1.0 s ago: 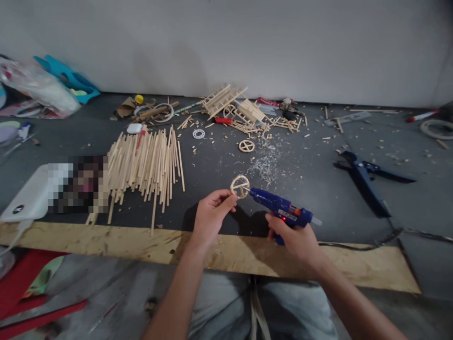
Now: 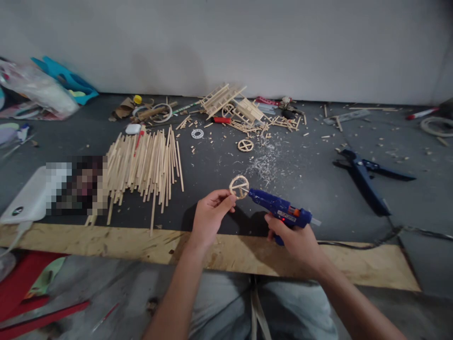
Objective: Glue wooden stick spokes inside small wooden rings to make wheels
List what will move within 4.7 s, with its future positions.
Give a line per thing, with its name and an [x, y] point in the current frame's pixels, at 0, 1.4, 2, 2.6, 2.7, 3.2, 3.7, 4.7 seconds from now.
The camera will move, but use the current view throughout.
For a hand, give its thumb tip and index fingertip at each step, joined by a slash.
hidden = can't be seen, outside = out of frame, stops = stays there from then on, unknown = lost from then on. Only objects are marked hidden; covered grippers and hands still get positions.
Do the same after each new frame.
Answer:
small wooden spoked wheel: [239, 187] [237, 185] [237, 186] [235, 184] [234, 184] [232, 184] [220, 180] [228, 174]
blue hot glue gun: [280, 209] [281, 215] [282, 215] [286, 211] [288, 210] [337, 169] [434, 92] [299, 174]
left hand: [235, 197]/[234, 196] [233, 196]/[232, 194] [233, 195]/[232, 194] [230, 195]/[230, 192] [230, 194]/[229, 192] [226, 193]/[226, 191] [217, 189]/[216, 189] [223, 176]/[222, 174]
right hand: [266, 216]/[272, 233] [269, 223]/[277, 235] [270, 223]/[279, 236] [273, 220]/[282, 238] [275, 217]/[285, 235] [320, 171]/[322, 183] [388, 115]/[377, 130] unknown

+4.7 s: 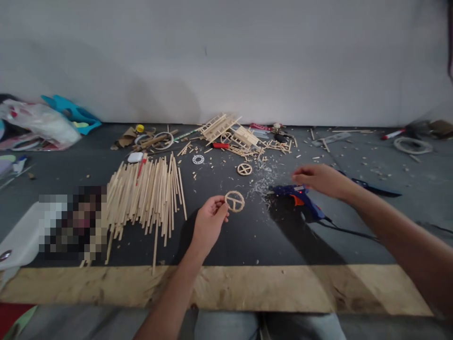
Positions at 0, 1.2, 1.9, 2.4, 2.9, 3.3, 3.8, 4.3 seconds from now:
small wooden spoked wheel: [234, 201] [227, 197] [226, 196] [230, 197] [248, 213] [256, 220] [260, 229] [259, 234]
short wooden stick: hidden hidden [183, 142] [207, 140] [288, 200] [284, 217] [270, 227] [265, 228]
left hand: [230, 204]/[228, 201] [219, 197]/[223, 199] [219, 196]/[222, 198] [226, 199]/[224, 196] [244, 217]/[240, 211] [250, 225]/[247, 210] [251, 230]/[255, 218] [249, 230]/[256, 220]

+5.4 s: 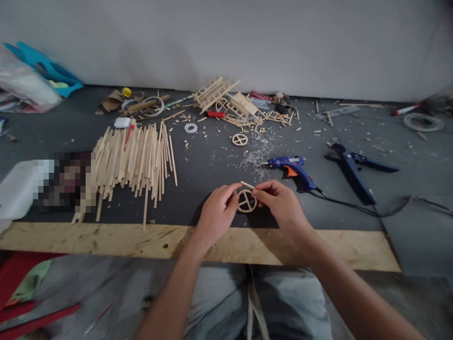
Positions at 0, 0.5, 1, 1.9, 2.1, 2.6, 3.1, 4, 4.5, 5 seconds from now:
short wooden stick: [248, 185] [248, 183] [266, 193] [251, 199] stops
left hand: [237, 195]/[245, 186] [247, 209]/[244, 186] [243, 208]/[243, 186] stops
right hand: [254, 191]/[256, 191] [254, 188]/[257, 188] [273, 195]/[270, 195] [260, 200]/[255, 202] stops

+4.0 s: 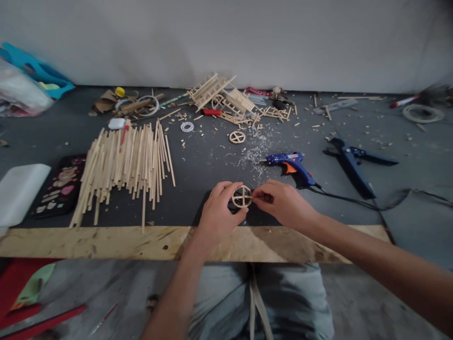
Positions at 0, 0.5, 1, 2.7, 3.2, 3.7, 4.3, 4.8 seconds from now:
dark blue cutting pliers: [352, 159] [352, 159] [352, 159] [357, 163] [335, 146] [278, 216] stops
short wooden stick: [249, 196] [249, 196] [251, 199] [231, 206] [237, 210] [249, 210] [252, 210] [253, 209]
left hand: [242, 208]/[244, 185] [241, 208]/[243, 185] [241, 206]/[241, 183] [239, 214]/[239, 206] [242, 217]/[244, 209] [252, 225]/[256, 229] [252, 225]/[258, 235] [254, 220]/[260, 223]
right hand: [257, 199]/[254, 201] [257, 199]/[255, 201] [257, 201]/[255, 202] [353, 165]/[365, 149] [343, 162]/[338, 149] [305, 236]/[283, 204] [301, 235]/[281, 209] [298, 229]/[278, 211]

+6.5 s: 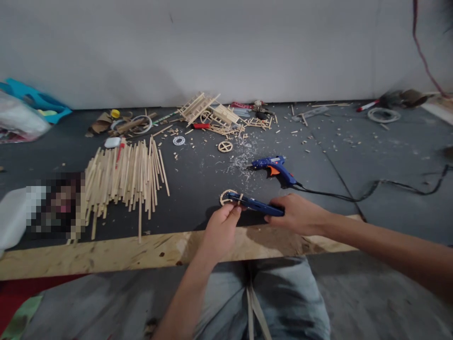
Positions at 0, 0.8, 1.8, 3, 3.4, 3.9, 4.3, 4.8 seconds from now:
dark blue cutting pliers: [256, 205] [287, 166] [326, 149] [329, 153] stops
short wooden stick: [240, 199] [210, 171] [180, 142] [192, 150] stops
tiny wooden spoke piece: hidden [204, 169] hidden hidden [232, 175] [250, 204] [254, 207] [257, 213]
left hand: [241, 206]/[246, 209] [213, 175]/[215, 176] [180, 143]/[177, 146] [180, 163]/[185, 163] [234, 177]/[233, 177] [251, 201]/[249, 203] [258, 210]/[256, 211] [263, 217]/[260, 221]
right hand: [267, 216]/[274, 220] [293, 176]/[301, 183] [319, 152]/[339, 149] [320, 153]/[325, 141] [264, 188]/[262, 181] [250, 207]/[247, 205] [257, 207]/[253, 210] [260, 216]/[255, 219]

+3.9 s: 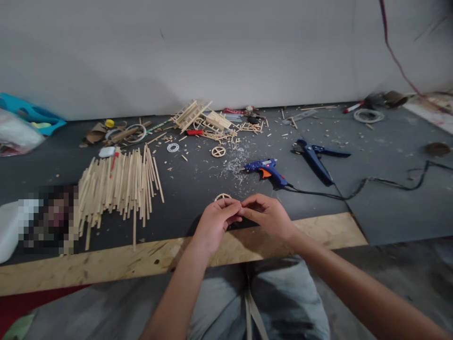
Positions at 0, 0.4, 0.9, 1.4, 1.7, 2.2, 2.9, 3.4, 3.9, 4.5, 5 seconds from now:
small wooden spoked wheel: [223, 199] [223, 199] [223, 199] [223, 199] [223, 199] [223, 202] [217, 195] [179, 183] [224, 199] [232, 203] [234, 204]
tiny wooden spoke piece: [241, 208] [245, 211] [248, 216] [247, 222] [254, 211] [249, 207] [245, 203] [241, 202] [231, 201] [235, 202] [239, 205]
left hand: [241, 205]/[240, 206] [248, 213]/[247, 215] [253, 220]/[251, 224] [248, 221]/[247, 228] [196, 188]/[198, 189] [228, 212]/[226, 194] [222, 203]/[215, 188] [170, 182]/[184, 179] [228, 211]/[220, 187] [232, 216]/[231, 190] [232, 218]/[234, 191]
right hand: [241, 210]/[239, 208] [248, 211]/[244, 214] [250, 219]/[246, 223] [252, 221]/[248, 225] [258, 210]/[257, 214] [253, 204]/[252, 208] [247, 201]/[246, 203] [243, 201]/[243, 204] [237, 201]/[237, 200] [240, 203]/[243, 202] [240, 205]/[245, 198]

